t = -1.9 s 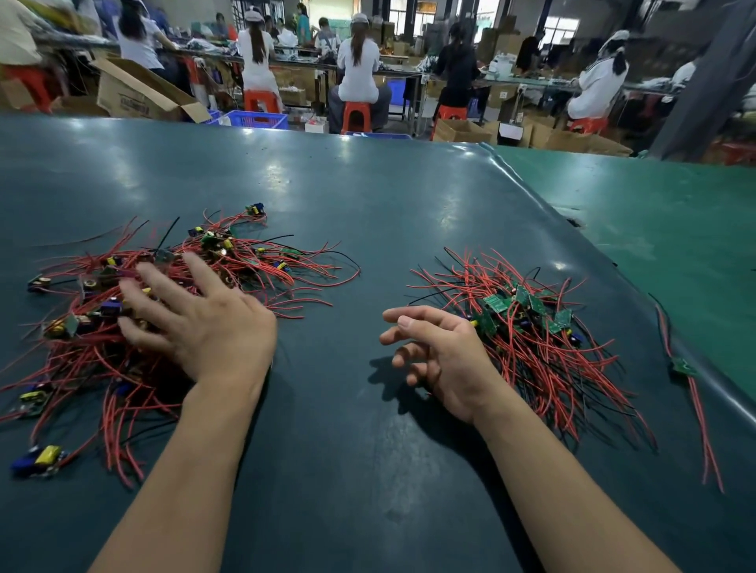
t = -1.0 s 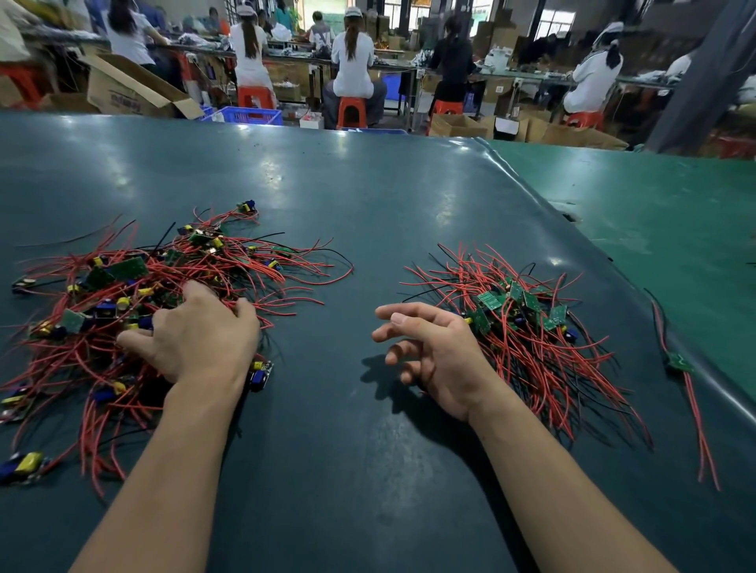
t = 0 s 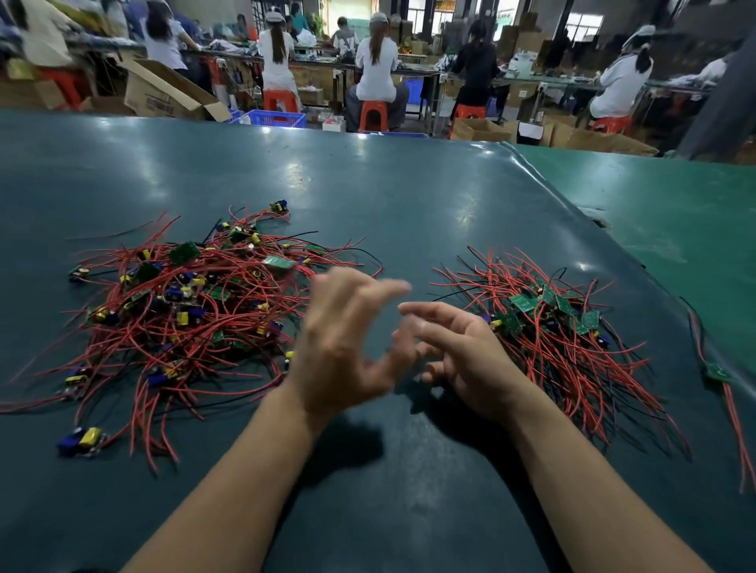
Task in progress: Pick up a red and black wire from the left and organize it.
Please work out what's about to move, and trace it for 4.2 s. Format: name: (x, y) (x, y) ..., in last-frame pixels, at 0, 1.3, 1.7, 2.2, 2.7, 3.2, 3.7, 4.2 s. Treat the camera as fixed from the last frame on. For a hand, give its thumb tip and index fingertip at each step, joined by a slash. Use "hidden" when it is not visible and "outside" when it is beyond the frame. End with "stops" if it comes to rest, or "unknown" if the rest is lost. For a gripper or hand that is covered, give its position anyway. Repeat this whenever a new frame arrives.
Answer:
small circuit board with red and black wires: (278, 263) (430, 301) (425, 315) (416, 313) (421, 313) (423, 319) stops
left hand: (408, 309)/(402, 279) (393, 296)/(412, 293) (379, 286)/(397, 294) (410, 309)/(413, 303) (414, 309)/(416, 313) (422, 312)/(421, 318) stops
right hand: (405, 315)/(395, 316) (415, 316)/(412, 303) (430, 300)/(430, 312) (426, 308)/(424, 303) (428, 296)/(426, 308) (475, 289)/(470, 276) (510, 290)/(501, 276) (524, 275)/(498, 278)

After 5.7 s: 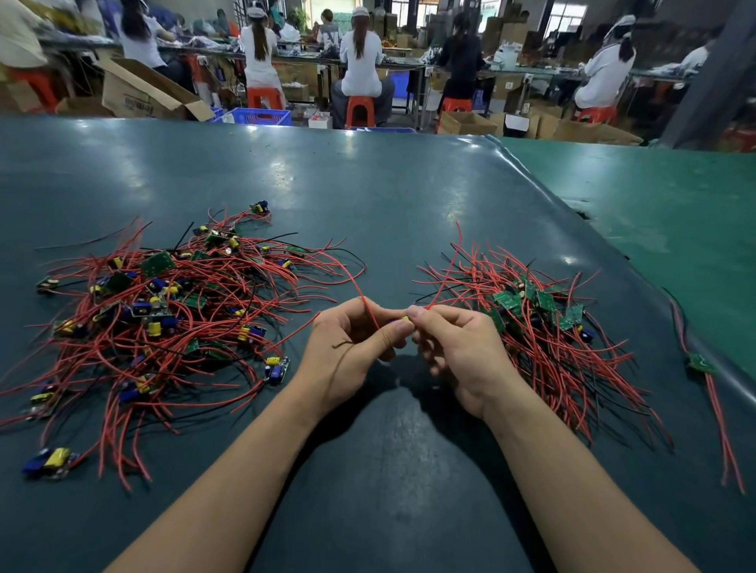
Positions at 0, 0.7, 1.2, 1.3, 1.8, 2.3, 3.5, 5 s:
small circuit board with red and black wires: (405, 321) (385, 311) (367, 313) (388, 325) (389, 356) (388, 357) (396, 367) (402, 351)
left hand: (407, 327)/(405, 320) (405, 320)/(396, 302) (366, 289)/(384, 289) (385, 300)/(403, 314) (411, 324)/(410, 361) (409, 321)/(419, 352) (417, 344)/(418, 381) (408, 335)/(423, 331)
right hand: (406, 308)/(401, 326) (492, 281)/(480, 300) (402, 313)/(392, 315) (407, 304)/(386, 322) (400, 313)/(402, 314) (410, 321)/(396, 318) (457, 287)/(456, 291) (505, 266)/(490, 289)

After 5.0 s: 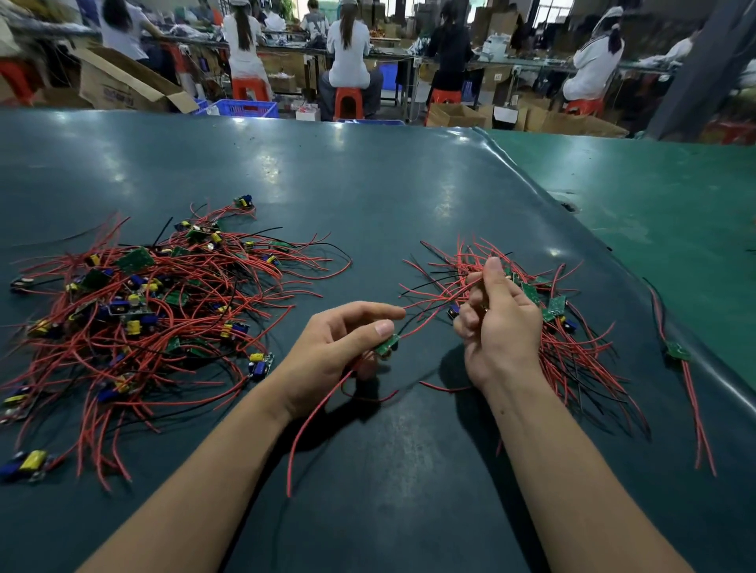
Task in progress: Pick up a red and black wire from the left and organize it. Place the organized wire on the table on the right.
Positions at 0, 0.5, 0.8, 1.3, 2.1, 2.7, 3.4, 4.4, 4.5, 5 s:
small circuit board with red and black wires: (386, 345) (392, 332) (379, 338) (383, 314) (454, 270) (499, 292) stops
small circuit board with red and black wires: hidden hidden hidden hidden hidden hidden (175, 299) (372, 296) (394, 296) (420, 275)
left hand: (391, 330)/(407, 325) (388, 323)/(396, 321) (390, 332)/(390, 332) (379, 315)/(399, 308) (343, 291)/(347, 284) (326, 290)/(329, 277) (235, 310)/(217, 303) (411, 331)/(411, 313) (425, 357)/(404, 360) (321, 305)/(298, 291)
right hand: (488, 259)/(473, 282) (391, 301)/(386, 308) (394, 293)/(394, 314) (461, 253)/(446, 281) (457, 262)/(446, 293) (447, 281)/(429, 289) (402, 298)/(390, 317) (375, 325)/(364, 320) (405, 288)/(405, 291) (434, 274)/(444, 272)

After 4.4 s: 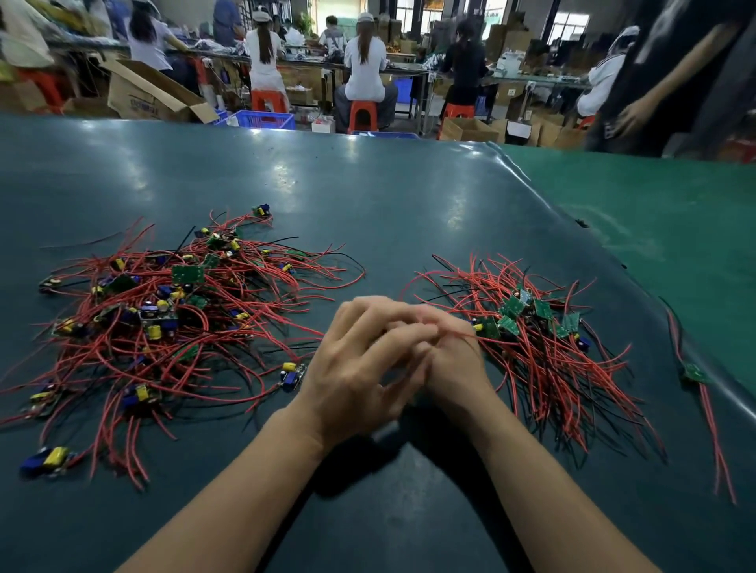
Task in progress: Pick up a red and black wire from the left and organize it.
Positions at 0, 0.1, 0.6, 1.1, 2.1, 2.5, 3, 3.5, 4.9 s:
small circuit board with red and black wires: (388, 306) (409, 307) (436, 286) (394, 300) (405, 308) (405, 314) (408, 323) (414, 339) (404, 328)
left hand: (426, 342)/(427, 324) (439, 368)/(418, 371) (336, 313)/(314, 299) (387, 302)/(401, 307) (403, 317)/(402, 310) (408, 322)/(406, 324) (413, 334)/(408, 338) (418, 350)/(407, 355) (400, 335)/(400, 346)
right hand: (389, 334)/(378, 330) (420, 299)/(420, 302) (450, 286)/(460, 284) (404, 314)/(406, 304) (411, 301)/(411, 306) (442, 285)/(443, 295) (462, 279)/(471, 291) (463, 282)/(478, 302) (495, 277)/(506, 257)

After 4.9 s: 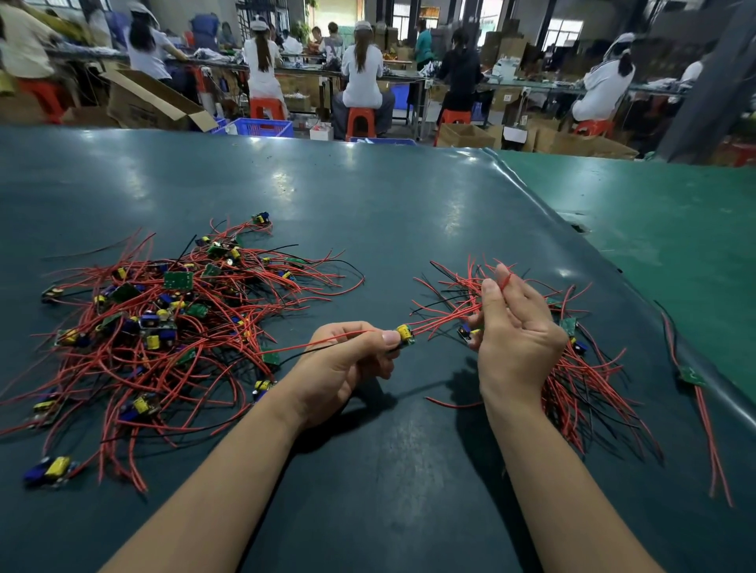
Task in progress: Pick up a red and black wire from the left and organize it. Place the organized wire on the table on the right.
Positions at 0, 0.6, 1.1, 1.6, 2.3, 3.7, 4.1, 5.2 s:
small circuit board with red and black wires: (402, 336) (352, 310) (344, 318) (394, 349) (389, 360) (376, 334) (424, 297) (518, 312)
left hand: (398, 342)/(398, 353) (354, 311)/(352, 313) (347, 287)/(342, 300) (399, 329)/(394, 343) (392, 341)/(397, 355) (379, 321)/(389, 328) (350, 294)/(363, 302) (292, 305)/(300, 283)
right hand: (490, 284)/(501, 264) (539, 288)/(526, 282) (441, 293)/(426, 301) (393, 323)/(399, 331) (394, 323)/(383, 329) (405, 306)/(407, 343) (415, 307)/(417, 319) (422, 309)/(407, 326)

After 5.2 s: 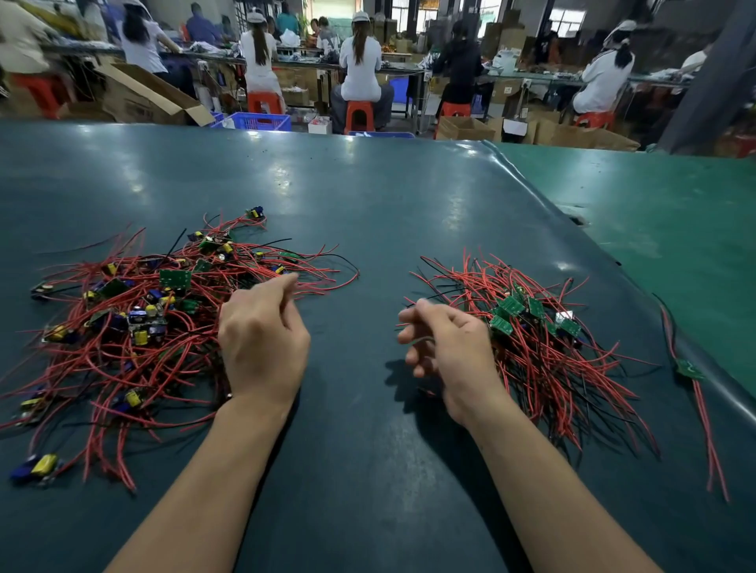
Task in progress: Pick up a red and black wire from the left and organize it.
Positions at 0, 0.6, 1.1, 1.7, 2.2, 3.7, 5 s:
small circuit board with red and black wires: hidden hidden (385, 330) (381, 328) (374, 321) (350, 322) (371, 379)
left hand: (283, 300)/(290, 278) (394, 330)/(399, 306) (371, 297)/(377, 322) (381, 327)/(388, 314) (368, 313)/(368, 314) (357, 300)/(358, 306) (396, 362)/(385, 371)
right hand: (414, 303)/(399, 320) (375, 329)/(370, 322) (426, 295)/(410, 288) (411, 298)/(404, 295) (399, 313)/(397, 319) (383, 329)/(376, 315) (439, 289)/(446, 298)

